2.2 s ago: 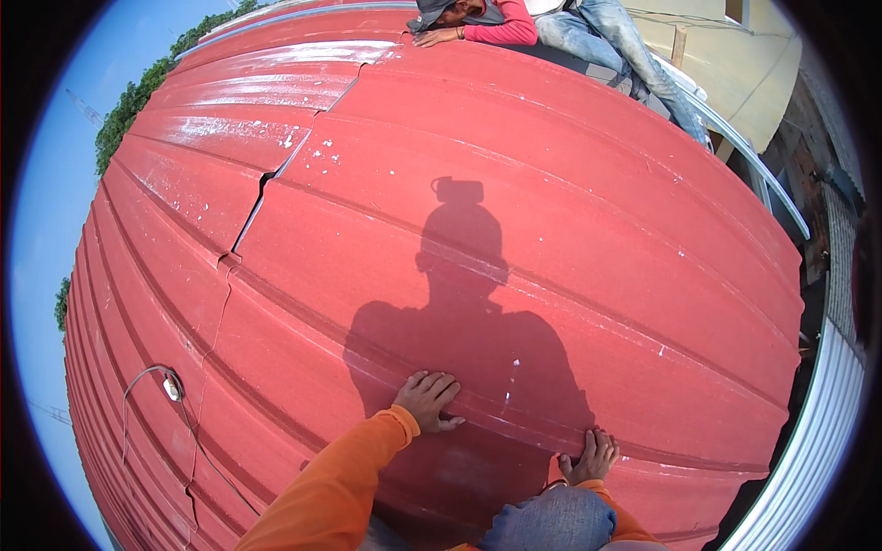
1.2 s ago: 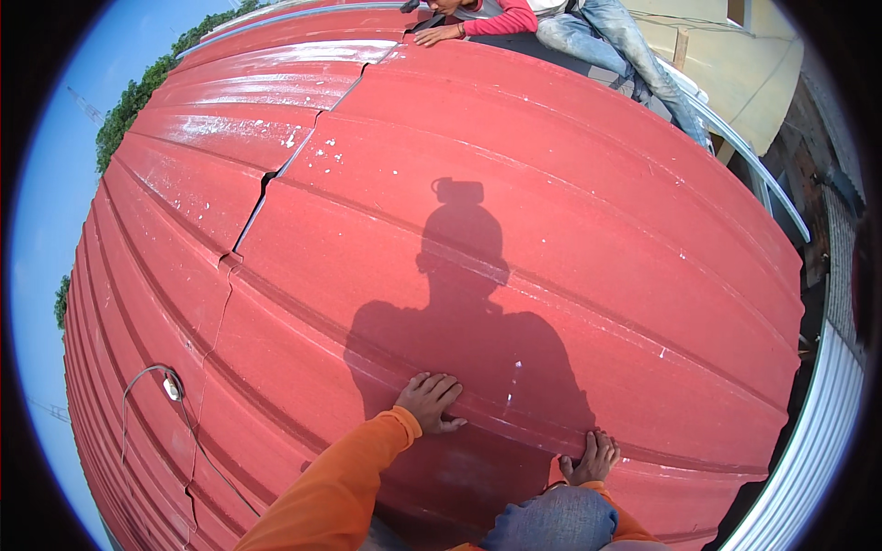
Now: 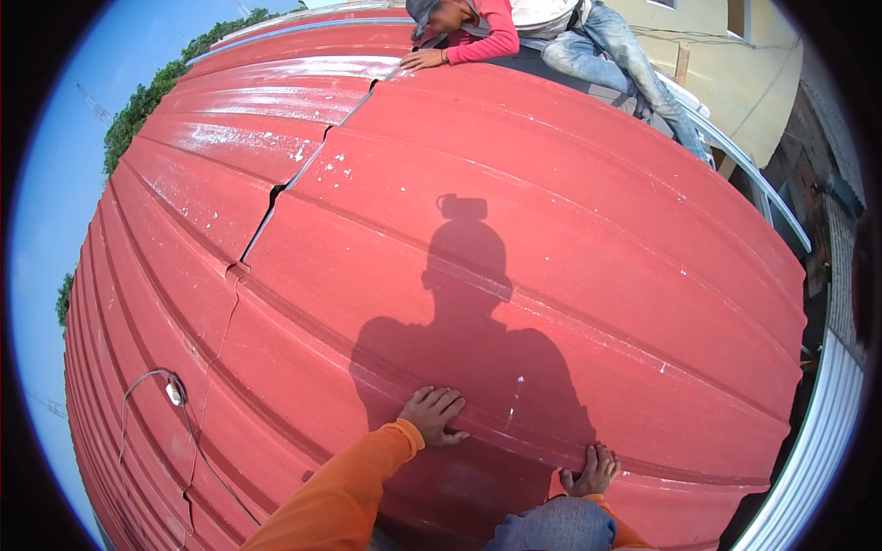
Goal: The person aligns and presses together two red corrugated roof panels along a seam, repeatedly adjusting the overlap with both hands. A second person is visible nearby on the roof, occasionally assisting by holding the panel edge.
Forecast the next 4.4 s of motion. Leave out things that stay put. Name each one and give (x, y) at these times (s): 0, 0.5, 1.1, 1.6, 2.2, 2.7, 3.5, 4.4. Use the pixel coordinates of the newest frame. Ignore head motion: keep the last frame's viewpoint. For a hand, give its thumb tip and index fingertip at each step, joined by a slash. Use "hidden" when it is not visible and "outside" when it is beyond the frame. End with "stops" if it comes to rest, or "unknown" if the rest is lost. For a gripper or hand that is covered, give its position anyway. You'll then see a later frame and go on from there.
red corrugated roof panel: (524, 255) (524, 253) (524, 254) (523, 254) (518, 252) (510, 251) (424, 253) (428, 207)
right hand: (562, 470)/(593, 449) (562, 470)/(593, 448) (562, 470)/(593, 448) (563, 469)/(593, 448) (567, 466)/(595, 444) (570, 464)/(597, 441) (405, 399)/(409, 349) (386, 408)/(396, 371)

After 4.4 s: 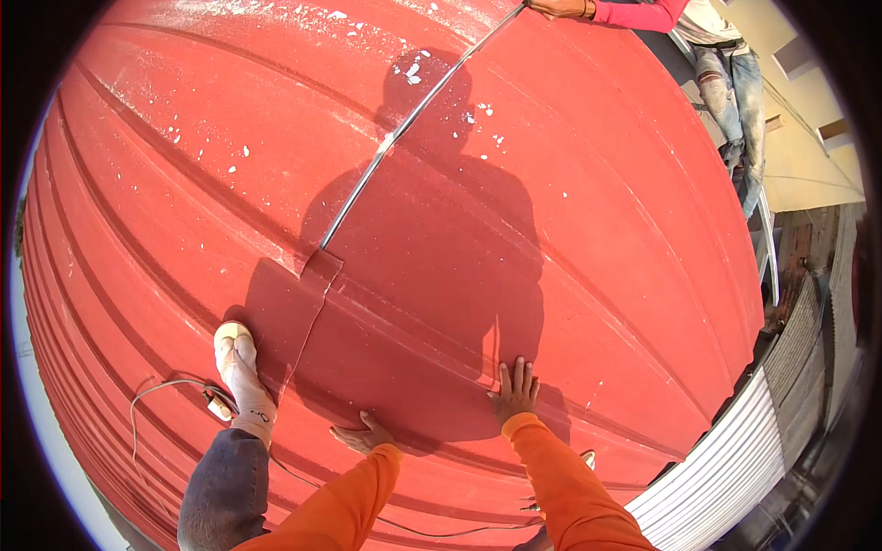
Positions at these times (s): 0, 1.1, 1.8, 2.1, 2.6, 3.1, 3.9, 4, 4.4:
red corrugated roof panel: (565, 207) (563, 218) (564, 228) (557, 228) (559, 235) (548, 240) (546, 234) (545, 230) (546, 217)
red roof panel with white patches: (262, 69) (285, 21) (309, 7) (303, 2) (309, 2) (317, 10) (326, 17) (323, 17) (314, 19)
left hand: (361, 412)/(332, 427) (380, 167)/(386, 158) (384, 139)/(377, 131) (394, 134)/(385, 123) (394, 137)/(380, 119) (400, 137)/(386, 125) stops
right hand: (487, 394)/(502, 362) (492, 345)/(492, 386) (478, 334)/(484, 384) (486, 342)/(481, 378) (485, 346)/(472, 359) (477, 326)/(508, 353) (456, 201)/(496, 185) (456, 200)/(496, 183) (401, 167)/(434, 137)

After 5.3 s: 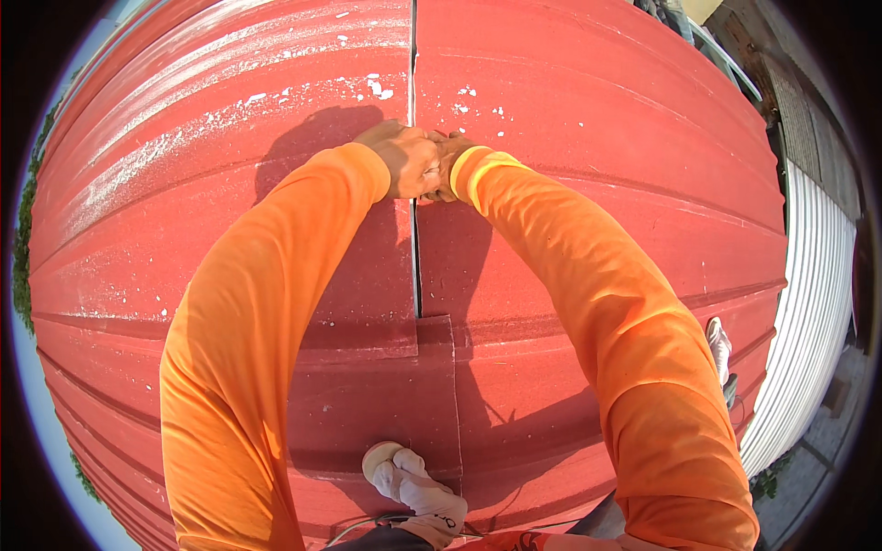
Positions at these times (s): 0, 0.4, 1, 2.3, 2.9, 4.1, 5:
red roof panel with white patches: (227, 121) (219, 126) (219, 122) (225, 151) (229, 142) (234, 149) (260, 133)
left hand: (429, 177)/(413, 176) (436, 172)/(414, 173) (435, 177)/(413, 177) (434, 166)/(419, 163) (438, 164)/(417, 164) stops
right hand: (428, 199)/(410, 178) (431, 195)/(421, 184) (423, 205)/(410, 178) (414, 204)/(403, 184) (428, 200)/(418, 184) (411, 183)/(412, 176) (401, 182)/(395, 170)

